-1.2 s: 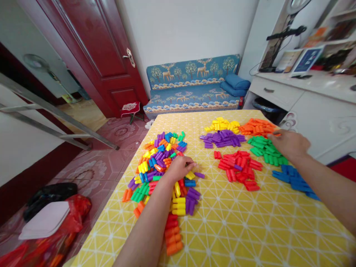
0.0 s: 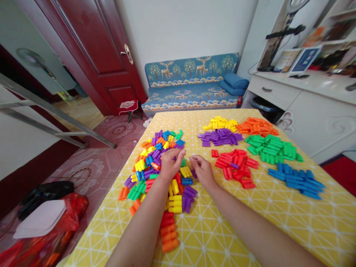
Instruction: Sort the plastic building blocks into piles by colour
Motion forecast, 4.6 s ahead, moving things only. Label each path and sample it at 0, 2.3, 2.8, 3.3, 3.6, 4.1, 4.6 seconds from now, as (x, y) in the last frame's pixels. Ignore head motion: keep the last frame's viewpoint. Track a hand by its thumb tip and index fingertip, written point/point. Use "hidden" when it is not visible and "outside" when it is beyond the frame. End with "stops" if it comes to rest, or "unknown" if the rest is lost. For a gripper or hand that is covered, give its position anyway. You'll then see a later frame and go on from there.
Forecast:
heap of mixed-colour blocks: (157, 171) (157, 171) (157, 171) (157, 171) (161, 172) (168, 171) (169, 172)
right hand: (191, 159)/(188, 160) (189, 163)/(187, 163) (189, 163)/(187, 163) (189, 163)/(187, 163) (188, 161)/(187, 160) (187, 161)/(185, 154) (192, 157)/(188, 153)

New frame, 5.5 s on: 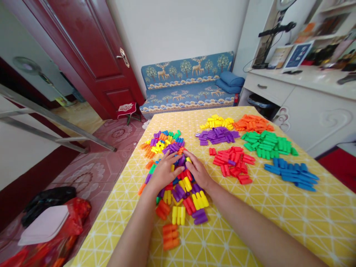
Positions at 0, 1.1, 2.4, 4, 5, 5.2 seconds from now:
orange plastic block: hidden (183, 160) (182, 163) (260, 126) hidden hidden
yellow three-peg block: (185, 171) (185, 171) (185, 171) (185, 171) (195, 165) (200, 163)
left hand: (184, 167)/(183, 156) (173, 166)/(174, 159) (175, 170)/(178, 157) (176, 168)/(177, 163) stops
right hand: (187, 162)/(183, 152) (182, 165)/(179, 156) (186, 161)/(182, 156) (275, 111)/(270, 111) (194, 168)/(189, 161) (201, 161)/(198, 157)

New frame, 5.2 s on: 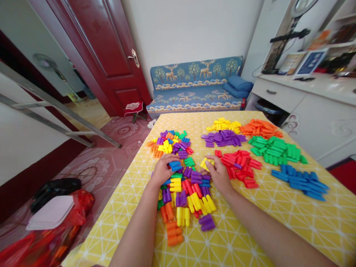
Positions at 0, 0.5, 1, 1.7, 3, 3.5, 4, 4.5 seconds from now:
yellow three-peg block: (206, 164) (206, 169) (203, 167) (198, 166) (210, 126) stops
purple plastic block: (196, 177) (196, 177) (196, 177) (196, 177) (196, 177) (196, 177) (202, 171) (199, 170)
right hand: (207, 162)/(204, 158) (203, 172)/(202, 164) (203, 168)/(201, 161) (204, 168)/(198, 165) (207, 130)/(209, 121) (198, 167)/(196, 159) (200, 173)/(197, 167) (201, 173)/(199, 170)

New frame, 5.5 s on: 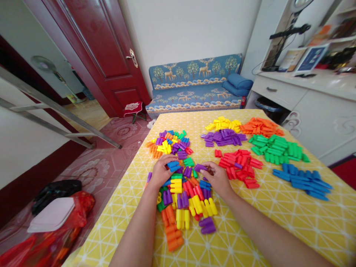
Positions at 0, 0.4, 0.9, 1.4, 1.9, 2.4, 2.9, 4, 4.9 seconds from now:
purple plastic block: (200, 168) (200, 168) (201, 169) (201, 169) (202, 164) (218, 131) hidden hidden hidden
heap of mixed-colour blocks: (181, 182) (181, 182) (181, 182) (181, 182) (181, 182) (181, 182) (181, 182) (175, 176) (177, 172)
left hand: (179, 166)/(180, 161) (180, 166)/(180, 161) (180, 167)/(180, 161) (180, 167)/(181, 162) (180, 166)/(180, 162) (179, 166)/(180, 161) (179, 166)/(180, 161) (174, 167)/(179, 156) (192, 141)/(190, 134)
right hand: (201, 170)/(200, 166) (201, 171)/(200, 167) (201, 171)/(199, 167) (201, 171)/(199, 167) (202, 167)/(201, 163) (215, 132)/(217, 132) (214, 143)/(214, 136) (189, 161)/(188, 153) (193, 157)/(189, 156)

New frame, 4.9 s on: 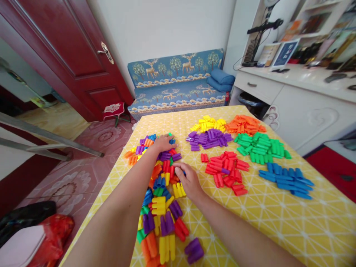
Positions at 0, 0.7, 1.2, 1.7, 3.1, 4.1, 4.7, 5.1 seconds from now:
blue three-peg block: hidden (178, 158) (179, 158) (180, 159) (186, 160) (181, 163) (179, 165) (179, 165)
heap of mixed-colour blocks: (160, 185) (157, 192) (158, 192) (157, 195) stops
left hand: (177, 146)/(174, 137) (175, 174)/(179, 171) (182, 162)/(181, 156) (177, 168)/(182, 155) (185, 190)/(188, 176) (176, 168)/(177, 165) (168, 162)/(171, 160) (173, 165)/(174, 160)
right hand: (176, 168)/(173, 166) (181, 166)/(184, 154) (186, 164)/(184, 160) (181, 166)/(180, 158) (189, 160)/(189, 160) (184, 162)/(185, 160) (182, 164)/(182, 160) (181, 164)/(182, 161)

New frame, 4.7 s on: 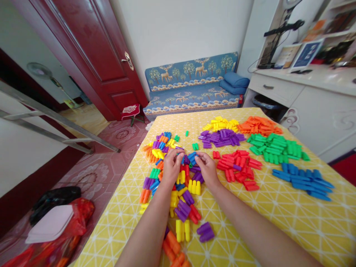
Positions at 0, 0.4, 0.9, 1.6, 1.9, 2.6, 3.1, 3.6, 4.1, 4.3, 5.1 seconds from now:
blue three-peg block: (192, 157) (192, 158) (193, 158) (193, 157) (206, 155) (279, 174) (275, 176) stops
small blue plastic block: (184, 159) (181, 157) (183, 160) (184, 161) (184, 162) (184, 162) (185, 161) (186, 164) (191, 159) stops
left hand: (183, 154)/(185, 153) (187, 158)/(188, 154) (189, 160)/(191, 155) (187, 162)/(191, 155) (188, 162)/(193, 159) (187, 162)/(193, 159) (183, 165)/(193, 156) (186, 166)/(195, 157) (189, 163)/(193, 154) (189, 163)/(192, 156) (191, 163)/(191, 160)
right hand: (195, 157)/(195, 154) (195, 157)/(195, 155) (195, 157)/(195, 154) (197, 157)/(195, 154) (211, 154)/(211, 149) (282, 167)/(280, 168) (205, 168)/(201, 161) (189, 168)/(189, 163) (196, 161)/(198, 159) (197, 160)/(198, 157) (195, 160)/(195, 157)

